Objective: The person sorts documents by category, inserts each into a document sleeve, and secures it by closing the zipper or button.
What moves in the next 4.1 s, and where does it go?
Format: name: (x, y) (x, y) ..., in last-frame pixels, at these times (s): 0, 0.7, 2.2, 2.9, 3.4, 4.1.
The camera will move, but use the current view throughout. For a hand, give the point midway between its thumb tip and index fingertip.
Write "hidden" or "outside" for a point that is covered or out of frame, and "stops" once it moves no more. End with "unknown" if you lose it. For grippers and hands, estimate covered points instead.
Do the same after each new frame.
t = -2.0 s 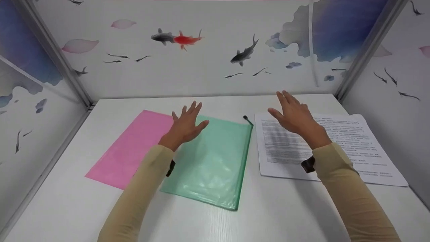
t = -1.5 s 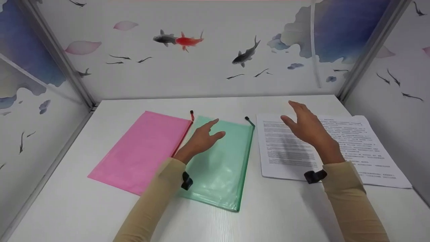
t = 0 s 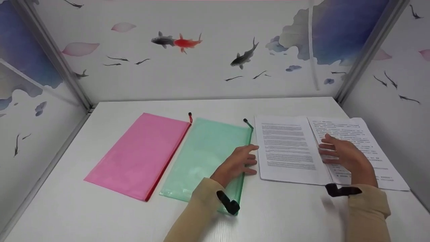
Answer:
stack of white sheets with dense small print: (286, 148) (288, 149) (285, 125) (287, 120) (289, 121) (290, 121)
left hand: (260, 147) (266, 151) (256, 140) stops
right hand: (324, 138) (322, 141) (314, 132) (320, 125) stops

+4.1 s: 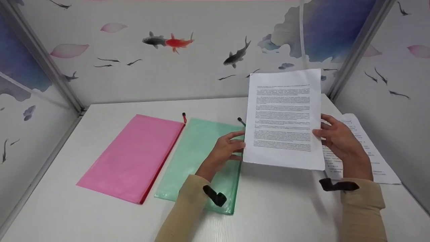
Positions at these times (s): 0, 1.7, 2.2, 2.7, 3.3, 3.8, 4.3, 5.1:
green translucent zipper sleeve: (202, 163) (202, 163) (202, 163) (203, 164) (203, 162) (204, 159) (204, 155) (205, 150)
stack of white sheets with dense small print: (284, 119) (292, 113) (290, 113) (291, 113) (291, 113) (289, 114) (285, 115) (269, 120)
left hand: (249, 138) (245, 160) (243, 164) (241, 162) (235, 161) (233, 159) (230, 149) (221, 135)
right hand: (314, 122) (322, 118) (321, 119) (322, 119) (321, 118) (320, 119) (317, 119) (300, 122)

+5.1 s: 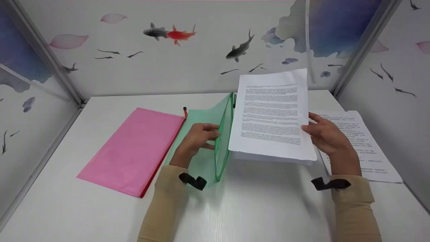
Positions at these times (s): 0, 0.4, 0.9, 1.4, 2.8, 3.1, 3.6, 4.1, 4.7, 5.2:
stack of white sheets with dense small print: (271, 116) (265, 117) (268, 116) (261, 116) (262, 128) (260, 128) (259, 127) (257, 127) (250, 129) (247, 130)
right hand: (302, 120) (297, 120) (300, 120) (293, 122) (295, 121) (294, 120) (293, 118) (292, 116) (283, 118) (283, 124)

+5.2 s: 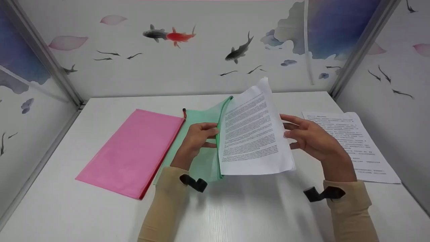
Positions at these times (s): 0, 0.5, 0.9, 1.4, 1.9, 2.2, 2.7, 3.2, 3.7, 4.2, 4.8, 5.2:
stack of white sheets with dense small print: (247, 131) (243, 132) (236, 133) (231, 134) (227, 135) (224, 137) (219, 137) (209, 141) (206, 142) stops
right hand: (282, 126) (276, 128) (270, 129) (264, 131) (258, 134) (253, 134) (244, 133) (234, 134) (227, 136) (227, 137) (227, 137) (232, 132)

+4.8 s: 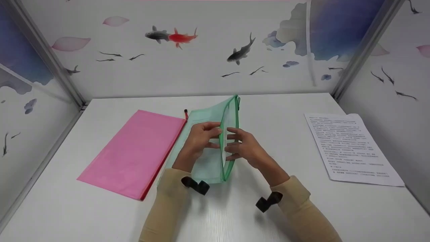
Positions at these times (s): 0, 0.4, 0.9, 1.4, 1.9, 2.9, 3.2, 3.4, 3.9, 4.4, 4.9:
left hand: (225, 128) (224, 126) (223, 126) (224, 127) (225, 127) (224, 127) (224, 127) (225, 127) (232, 136) (239, 145) (245, 134)
right hand: (228, 138) (233, 133) (237, 130) (236, 124) (234, 108) (235, 91) (236, 95) (238, 96) (241, 97) stops

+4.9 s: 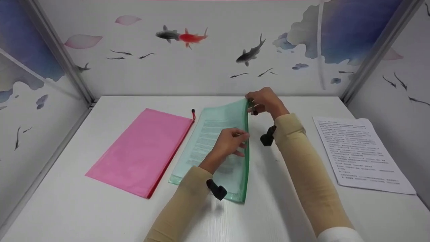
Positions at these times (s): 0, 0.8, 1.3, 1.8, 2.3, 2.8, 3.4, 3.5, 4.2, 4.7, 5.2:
green translucent zipper sleeve: (215, 151) (215, 150) (216, 150) (218, 143) (219, 142) (220, 142) (221, 140) (222, 140) (226, 136) stops
stack of white sheets with dense small print: (214, 151) (215, 150) (215, 150) (217, 143) (218, 142) (219, 141) (221, 139) (221, 139) (226, 135) stops
left hand: (253, 136) (261, 114) (255, 116) (255, 126) (255, 141) (252, 157) (248, 175) (247, 177) (246, 199) (245, 216) (241, 217)
right hand: (250, 100) (249, 100) (247, 99) (250, 93) (253, 89) (254, 90) (256, 87) (256, 87) (261, 80) (263, 82) (265, 84)

